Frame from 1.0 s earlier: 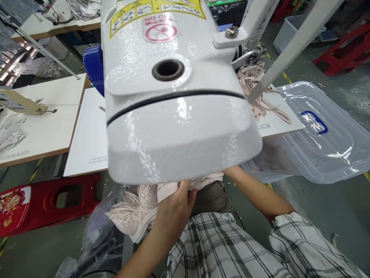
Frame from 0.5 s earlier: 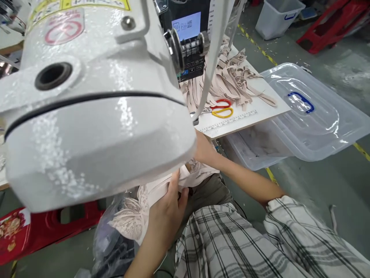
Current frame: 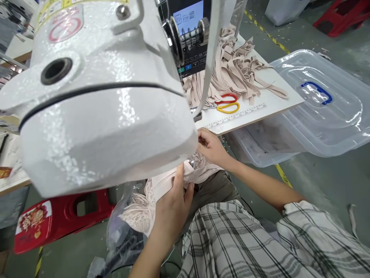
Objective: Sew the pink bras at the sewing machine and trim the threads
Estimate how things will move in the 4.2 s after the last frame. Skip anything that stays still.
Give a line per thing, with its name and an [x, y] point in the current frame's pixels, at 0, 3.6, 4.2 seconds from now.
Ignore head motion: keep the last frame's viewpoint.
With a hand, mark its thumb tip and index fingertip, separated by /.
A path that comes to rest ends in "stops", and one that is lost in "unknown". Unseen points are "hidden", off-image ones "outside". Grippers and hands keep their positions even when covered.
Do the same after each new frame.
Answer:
pink lace bra: [185, 171] [211, 152] [211, 152]
pink lace bra: hidden [212, 211] [211, 190]
left hand: [188, 183]/[180, 160] [195, 189]/[198, 193] [204, 183]/[204, 186]

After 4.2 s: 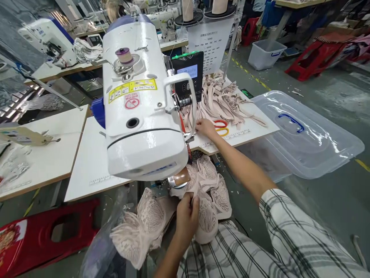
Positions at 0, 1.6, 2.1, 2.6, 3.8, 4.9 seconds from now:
pink lace bra: [203, 205] [187, 205] [190, 205] [190, 204] [188, 199] [194, 193]
left hand: [198, 197]/[198, 200] [180, 186]/[186, 179] [179, 181]/[183, 177] [179, 182]/[184, 177] [172, 186]/[177, 181] [189, 190]/[187, 176]

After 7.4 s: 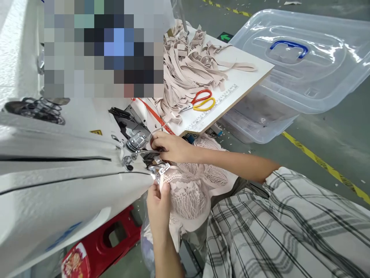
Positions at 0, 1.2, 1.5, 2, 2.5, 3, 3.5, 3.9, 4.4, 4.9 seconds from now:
pink lace bra: [190, 195] [198, 185] [193, 196] [186, 199] [180, 195] [184, 195] [180, 194] [186, 208] [190, 206] [189, 207]
pink bra strap: [159, 158] [234, 145] [190, 183] [185, 205] [179, 219] [177, 210] [173, 211] [175, 202] [178, 201] [176, 199]
left hand: [167, 181]/[165, 179] [165, 193]/[169, 198] [170, 199]/[174, 195] [180, 209]/[187, 212] [174, 217]/[179, 220] [176, 207]/[176, 210] [168, 207]/[174, 208] [172, 212]/[176, 210] [173, 208]/[179, 205] [172, 205]/[180, 207]
right hand: [156, 154]/[155, 154] [237, 98]/[246, 105] [191, 189]/[193, 184] [184, 207]/[186, 207] [184, 225]/[188, 229] [179, 212]/[180, 218] [174, 213]/[175, 216] [175, 197]/[178, 200] [181, 203]/[183, 209] [177, 203]/[177, 206]

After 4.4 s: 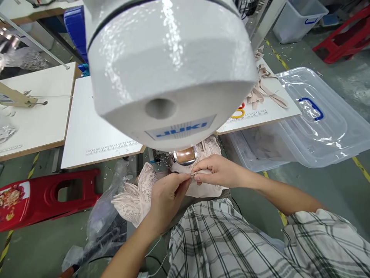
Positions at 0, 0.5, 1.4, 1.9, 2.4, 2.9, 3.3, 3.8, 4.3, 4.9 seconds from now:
pink lace bra: [203, 184] [204, 184] [199, 175] [203, 170] [206, 165] [207, 165] [204, 166] [198, 168] [161, 208] [184, 194]
pink bra strap: [193, 175] [193, 173] [183, 155] hidden hidden hidden hidden hidden [142, 178] [167, 175]
left hand: [188, 179]/[191, 180] [190, 176]/[189, 182] [174, 167]/[184, 157] [183, 165]/[188, 154] [181, 163]/[185, 153] [180, 162]/[185, 152] [178, 162]/[183, 152] [182, 168]/[185, 167] [136, 191]/[146, 196] [161, 174]/[167, 175]
right hand: [195, 178]/[195, 184] [194, 177]/[192, 179] [192, 156]/[184, 153] [197, 153]/[190, 145] [191, 145]/[180, 138] [192, 143]/[181, 136] [191, 144]/[181, 136] [199, 155]/[200, 159] [145, 188]/[146, 185] [171, 180]/[168, 179]

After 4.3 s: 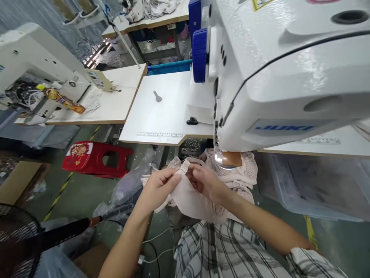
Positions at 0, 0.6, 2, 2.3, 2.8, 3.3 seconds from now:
pink lace bra: [197, 197] [213, 196] [230, 197] [226, 201] [224, 198] [223, 198]
pink bra strap: [185, 165] [200, 172] [213, 176] [216, 182] [211, 178] [209, 179]
red and yellow scissors: hidden hidden [258, 203] [240, 196] [240, 198] [236, 198]
left hand: [180, 174]/[183, 182] [197, 169]/[200, 171] [214, 168]/[216, 175] [221, 177]/[221, 181] [215, 170]/[212, 180] [211, 169]/[210, 179]
right hand: [189, 174]/[184, 172] [204, 178]/[200, 176] [261, 207]/[255, 192] [236, 198]/[234, 185] [239, 205]/[235, 188] [235, 196]/[229, 185]

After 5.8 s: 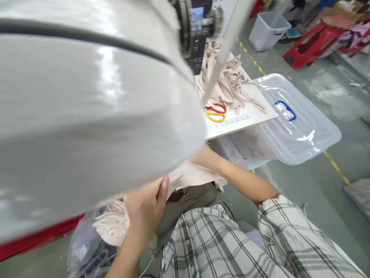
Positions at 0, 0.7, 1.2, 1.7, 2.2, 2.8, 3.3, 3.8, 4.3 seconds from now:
pink lace bra: [191, 176] [192, 172] [197, 172] [188, 191] [183, 195] [183, 196] [204, 224] [217, 215] [201, 223]
pink bra strap: hidden hidden [173, 163] [188, 160] [213, 218] [211, 218] [163, 228] [197, 189] [170, 200]
left hand: [166, 179]/[167, 172] [170, 176]/[170, 170] [175, 178]/[176, 175] [160, 191]/[166, 184] [172, 200]/[176, 200] [171, 205]/[177, 204] [164, 248]/[172, 239] [219, 207]/[212, 209] [186, 205]/[181, 214]
right hand: [168, 144]/[168, 144] [172, 143]/[173, 144] [177, 142]/[179, 143] [185, 162]/[185, 164] [182, 226]/[190, 229] [189, 229]/[189, 236] [211, 184]/[209, 176] [204, 171]/[204, 170] [200, 95]/[200, 101]

